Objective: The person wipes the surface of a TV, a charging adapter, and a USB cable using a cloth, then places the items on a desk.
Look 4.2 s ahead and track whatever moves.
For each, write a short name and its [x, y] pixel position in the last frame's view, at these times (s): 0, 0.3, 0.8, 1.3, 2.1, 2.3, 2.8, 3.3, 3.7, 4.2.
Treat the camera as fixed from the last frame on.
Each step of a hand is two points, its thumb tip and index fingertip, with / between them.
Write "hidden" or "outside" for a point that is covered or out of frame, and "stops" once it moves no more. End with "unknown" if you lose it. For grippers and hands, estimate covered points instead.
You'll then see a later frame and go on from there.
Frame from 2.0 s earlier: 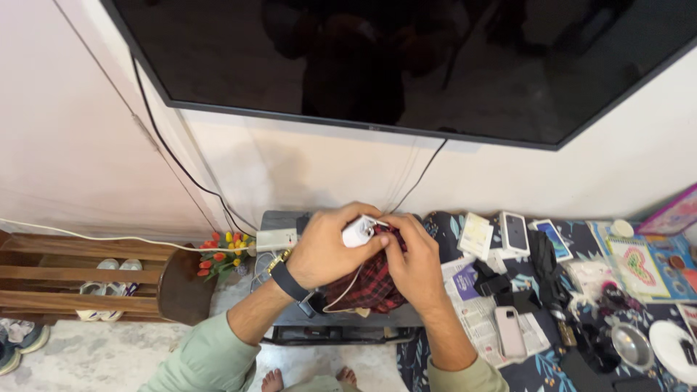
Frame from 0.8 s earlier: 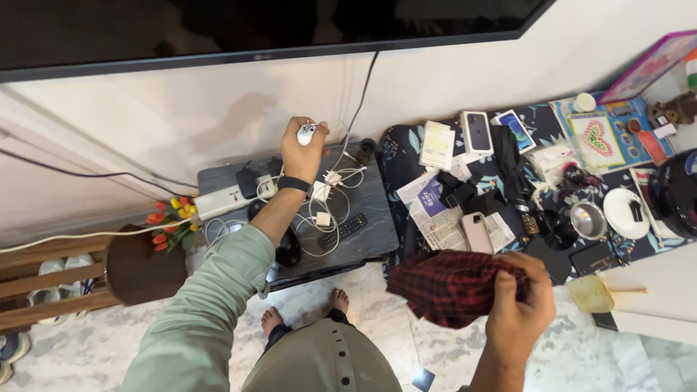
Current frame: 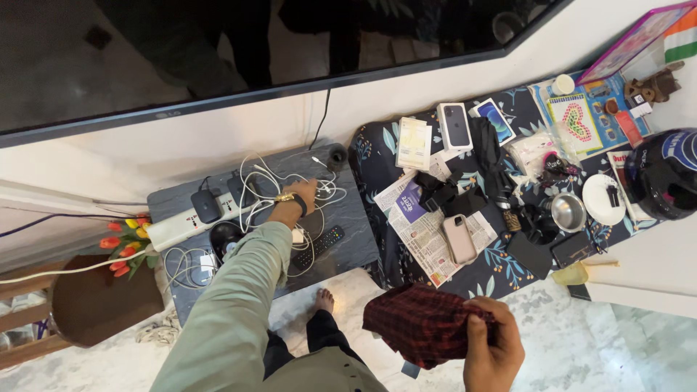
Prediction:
red plaid cloth: [425, 323] [408, 311] [384, 291] [331, 243] [299, 213] [304, 216] [334, 225] [315, 233] [309, 231] [320, 229]
white charging adapter with cable: [207, 262] [207, 262] [207, 262] [207, 262] [210, 247] [211, 244] [213, 248] [215, 243] [217, 239] [218, 238]
left hand: [309, 199]/[313, 185] [311, 199]/[315, 185] [302, 214]/[302, 196] [327, 258]/[325, 233] [228, 241]/[219, 219] [216, 243]/[207, 227] [217, 249]/[209, 244] [220, 248]/[208, 237] [229, 251]/[216, 232] [223, 247]/[214, 236]
right hand: [475, 314]/[476, 305] [455, 301]/[456, 290] [418, 266]/[419, 257] [323, 230]/[329, 207] [303, 185]/[306, 170] [293, 187]/[291, 174] [289, 209]/[286, 199] [313, 214]/[307, 195] [327, 214]/[322, 189] [340, 207]/[340, 200]

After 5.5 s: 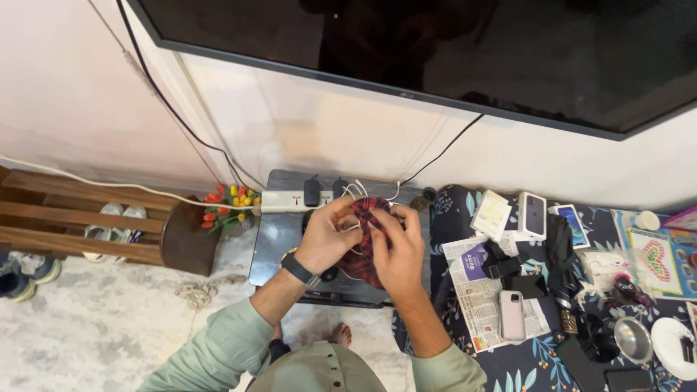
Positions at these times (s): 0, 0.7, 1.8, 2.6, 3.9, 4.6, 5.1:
red plaid cloth: [368, 242] [385, 265] [402, 290] [391, 284] [402, 293] [401, 315] [405, 300]
white charging adapter with cable: hidden [375, 226] [361, 202] [373, 244] [380, 283] [370, 280] [368, 247]
left hand: [364, 234]/[366, 201] [375, 244]/[382, 209] [350, 196]/[375, 191] [373, 219]/[386, 228] [393, 272]/[391, 268] [387, 268]/[385, 270] [368, 221]/[384, 229]
right hand: [379, 228]/[380, 213] [397, 235]/[404, 221] [402, 247]/[394, 241] [399, 240]/[404, 230] [412, 248]/[414, 237] [398, 274]/[396, 268] [428, 254]/[426, 246]

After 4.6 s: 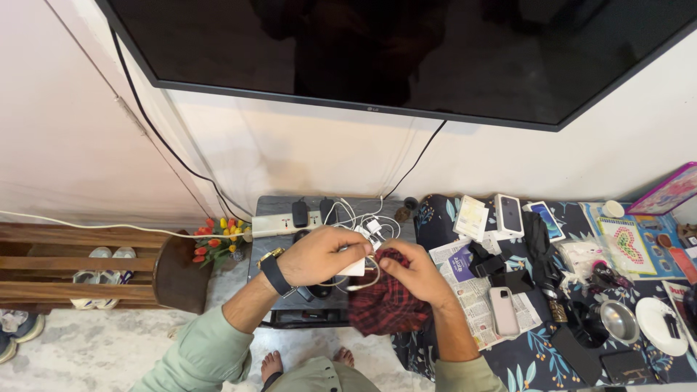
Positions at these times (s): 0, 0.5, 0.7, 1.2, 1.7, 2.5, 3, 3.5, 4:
red plaid cloth: [387, 298] [390, 286] [390, 276] [368, 277] [373, 272] [366, 270] [368, 269] [376, 274] [372, 290]
white charging adapter with cable: [352, 264] [346, 233] [356, 233] [363, 239] [364, 231] [360, 231] [358, 226] [366, 232] [375, 233]
left hand: [365, 250]/[365, 254] [343, 209]/[360, 216] [352, 216]/[364, 216] [364, 229]/[371, 223] [371, 228]/[377, 220] [355, 218]/[361, 211] [365, 228]/[371, 215] [360, 218]/[370, 212] [362, 219]/[375, 211]
right hand: [380, 261]/[378, 256] [406, 240]/[404, 234] [438, 236]/[438, 228] [381, 246]/[385, 234] [386, 242]/[389, 231] [380, 230]/[384, 219] [377, 234]/[381, 223] [385, 240]/[391, 231] [368, 249]/[385, 222]

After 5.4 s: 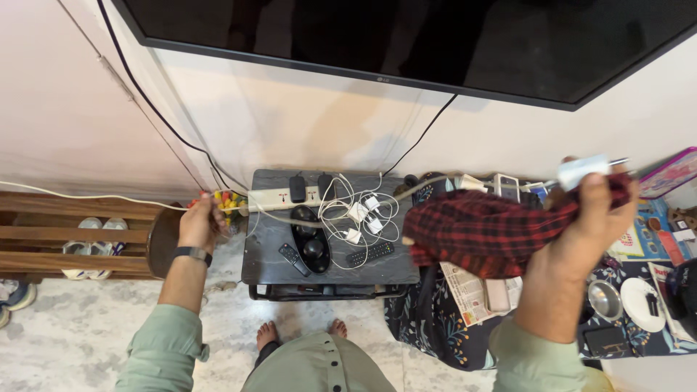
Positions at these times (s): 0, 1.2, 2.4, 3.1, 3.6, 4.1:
red plaid cloth: [490, 231] [428, 238] [448, 248] [453, 224] [420, 234] [423, 232]
white charging adapter with cable: [583, 172] [451, 175] [333, 179] [317, 176] [327, 187] [336, 191]
left hand: [205, 194]/[219, 203] [310, 194]/[317, 178] [334, 192]/[337, 178] [319, 190]/[322, 180] [328, 199]/[330, 188] [337, 205]/[336, 195]
right hand: [597, 177]/[605, 168] [460, 180]/[472, 158] [494, 200]/[498, 199] [493, 196]/[503, 199] [409, 233]/[420, 227] [421, 233]/[438, 236]

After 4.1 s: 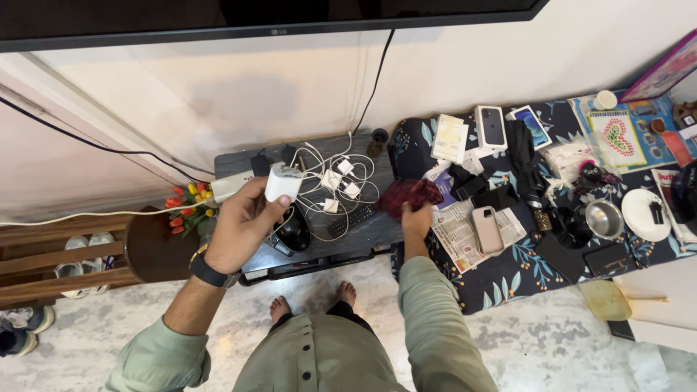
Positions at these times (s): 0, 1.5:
red plaid cloth: [408, 196] [360, 229]
white charging adapter with cable: [283, 184] [287, 167]
left hand: [286, 200]/[286, 187] [279, 188]/[280, 155]
right hand: [408, 197]/[427, 196] [297, 188]/[289, 164]

